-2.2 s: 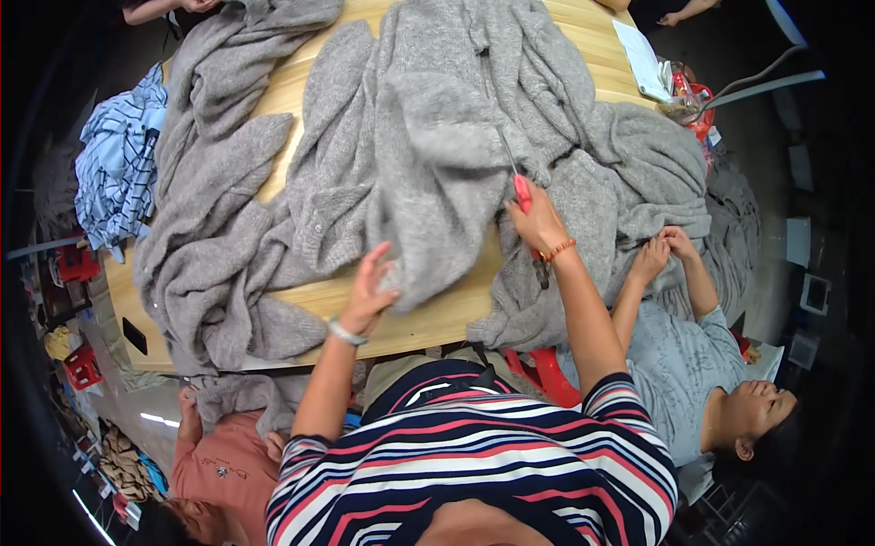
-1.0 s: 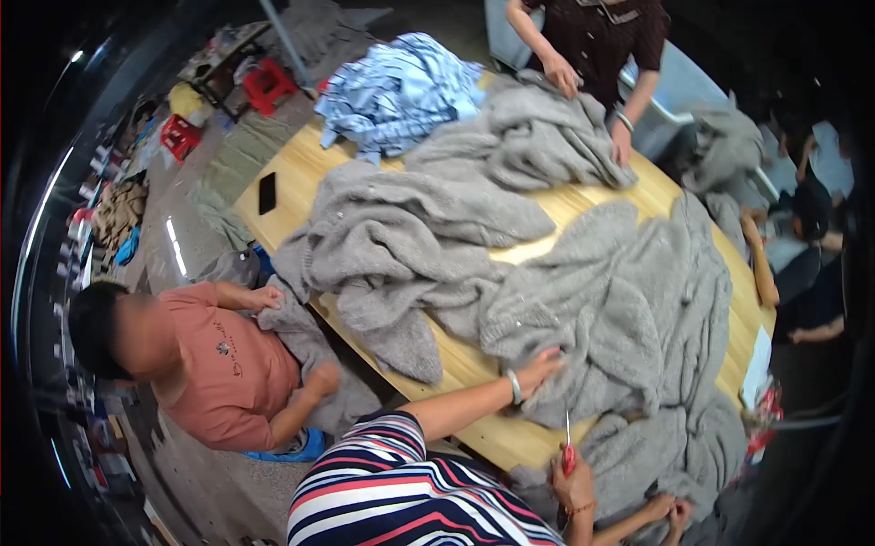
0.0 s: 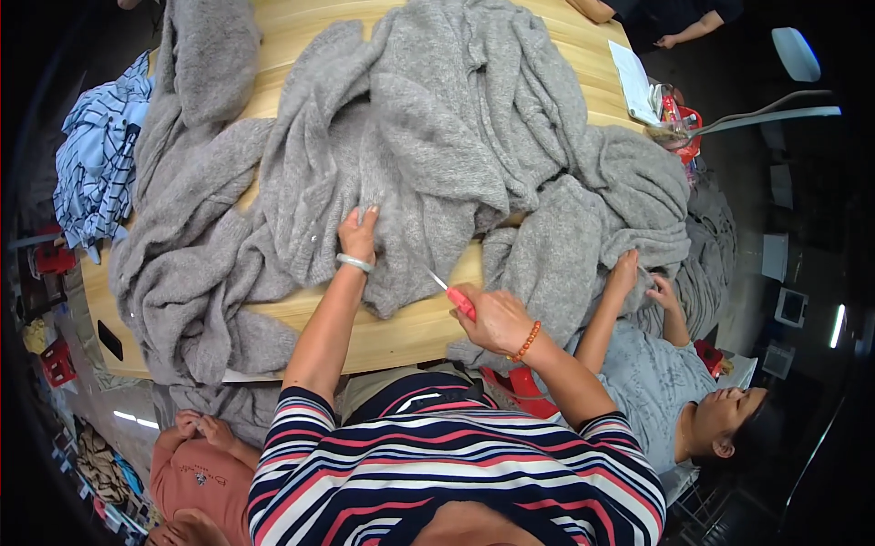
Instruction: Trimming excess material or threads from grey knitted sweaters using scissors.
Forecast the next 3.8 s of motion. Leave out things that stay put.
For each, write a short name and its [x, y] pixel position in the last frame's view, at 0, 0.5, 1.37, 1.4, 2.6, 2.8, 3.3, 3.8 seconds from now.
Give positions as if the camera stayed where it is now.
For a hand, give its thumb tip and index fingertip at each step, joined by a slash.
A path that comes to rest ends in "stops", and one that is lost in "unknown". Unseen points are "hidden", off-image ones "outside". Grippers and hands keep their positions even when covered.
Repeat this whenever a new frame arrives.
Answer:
red-handled scissors: [453, 293] [453, 305] [473, 283] [473, 278] [562, 272] [538, 257] [452, 266] [485, 284]
grey knitted sweater: [369, 191] [366, 192] [298, 191] [271, 197] [232, 253] [232, 253] [232, 253] hidden
grey knitted sweater: [503, 96] [503, 96] [503, 96] [503, 96] [546, 115] [546, 125] [385, 227] [681, 316]
left hand: [376, 208]/[375, 203] [384, 226]/[379, 235] [191, 260]/[172, 244] [166, 279]/[144, 262] [427, 144]/[425, 139] [332, 165]/[334, 155] [229, 258]/[220, 234] [425, 222]/[425, 196]
right hand: [456, 316]/[459, 296] [458, 330]/[458, 309] [464, 308]/[469, 289] [468, 305]/[473, 286] [558, 291]/[565, 272] [535, 280]/[541, 261] [460, 291]/[462, 269] [489, 308]/[492, 291]

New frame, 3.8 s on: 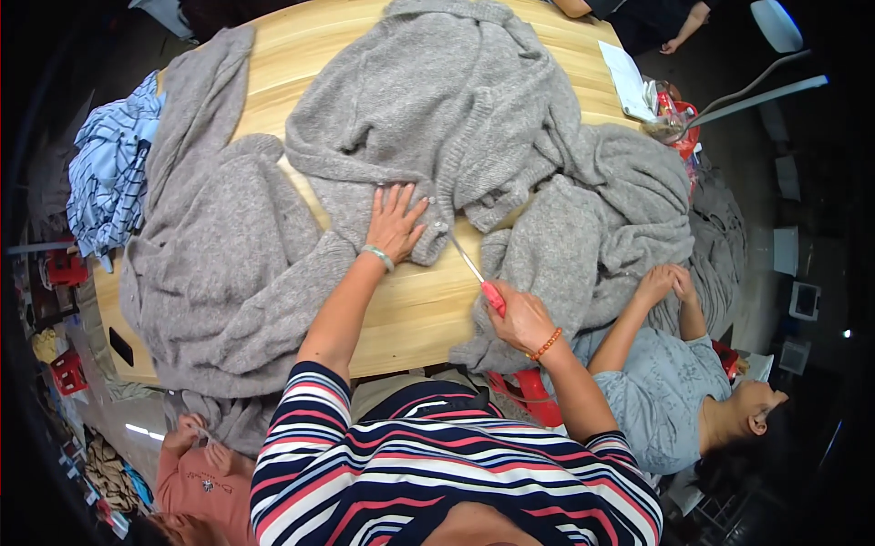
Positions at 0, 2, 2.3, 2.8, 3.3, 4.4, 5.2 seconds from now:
red-handled scissors: [484, 284] [510, 205] [515, 190] [461, 287] [477, 265] [495, 264] [513, 263]
grey knitted sweater: [424, 116] [424, 139] [423, 147] [397, 148] [391, 139] [374, 143] [243, 158]
left hand: [426, 228]/[426, 202] [473, 109]/[461, 111] [388, 135]/[392, 130] [379, 214]/[370, 214] [374, 230]/[364, 220] [418, 202]/[364, 192] [118, 407]/[69, 170]
right hand: [489, 307]/[491, 291] [509, 233]/[513, 219] [517, 217]/[520, 208] [474, 307]/[470, 284] [479, 291]/[483, 271] [498, 289]/[502, 275] [510, 294]/[521, 269]

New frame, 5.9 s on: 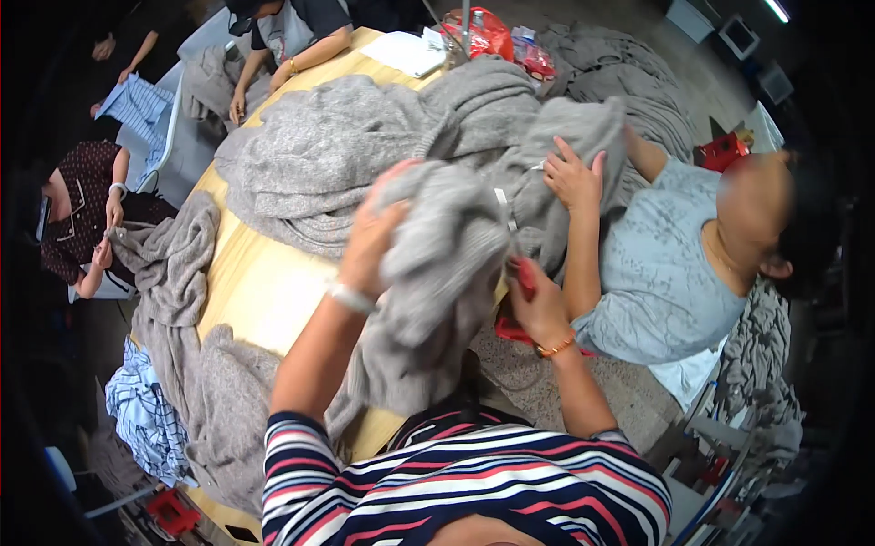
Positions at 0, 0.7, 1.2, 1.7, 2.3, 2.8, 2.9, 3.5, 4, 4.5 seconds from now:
red-handled scissors: [518, 257] [518, 239] [414, 284] [400, 366] [378, 370] [392, 366] [386, 367] [355, 368] [351, 368] [358, 360]
grey knitted sweater: [424, 287] [443, 268] stops
grey knitted sweater: [321, 150] [329, 157] [265, 246] [258, 435] stops
left hand: [411, 204]/[415, 169] [335, 144]/[327, 130] [266, 373]/[254, 350] [360, 376]/[352, 351] [360, 374]/[352, 352] [309, 384]/[304, 384] [297, 381]/[298, 378] [297, 383]/[302, 379] [299, 382]/[303, 373] [313, 364]/[316, 365]
right hand: [512, 280]/[515, 257] [513, 257]/[517, 239] [422, 305]/[418, 283] [415, 373]/[406, 361] [391, 372]/[389, 364] [409, 372]/[399, 364] [403, 375]/[393, 365] [375, 375]/[367, 365] [373, 377]/[367, 365] [378, 366]/[368, 356]

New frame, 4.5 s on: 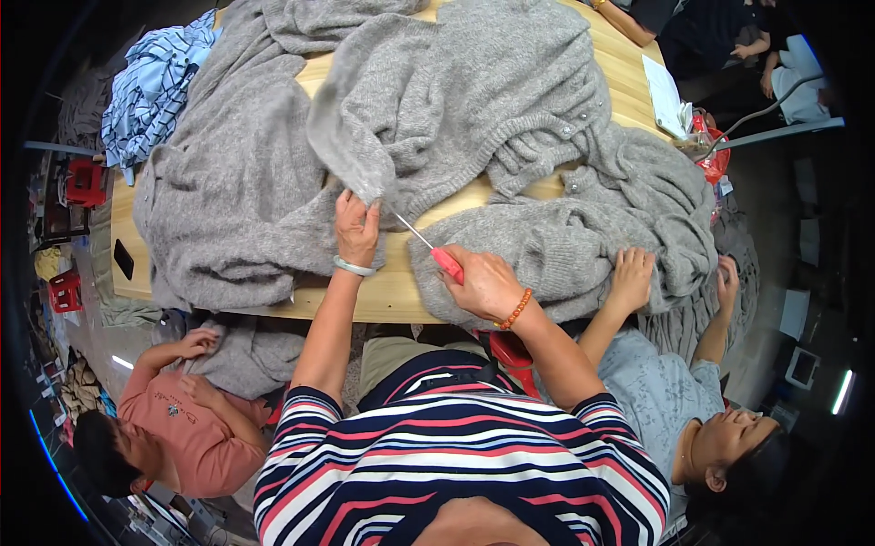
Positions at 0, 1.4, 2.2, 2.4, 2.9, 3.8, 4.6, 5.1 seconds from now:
red-handled scissors: [433, 250] [457, 249] [421, 227] [455, 227] [556, 263] [520, 216] [526, 249] [498, 242]
grey knitted sweater: [437, 102] [437, 85] [460, 87] [461, 86] [481, 79] [470, 72] [469, 85] [386, 164]
left hand: [371, 203]/[372, 206] [360, 155]/[348, 134] [358, 154]/[366, 142] [328, 163]/[334, 153] [548, 113]/[545, 125] [463, 126]/[464, 112] [388, 186]/[407, 176] [336, 121]/[351, 116]
right hand: [447, 275]/[444, 256] [465, 275]/[467, 262] [440, 251]/[441, 238] [462, 255]/[463, 240] [546, 281]/[557, 267] [520, 241]/[526, 232] [517, 277]/[520, 246] [494, 269]/[493, 243]

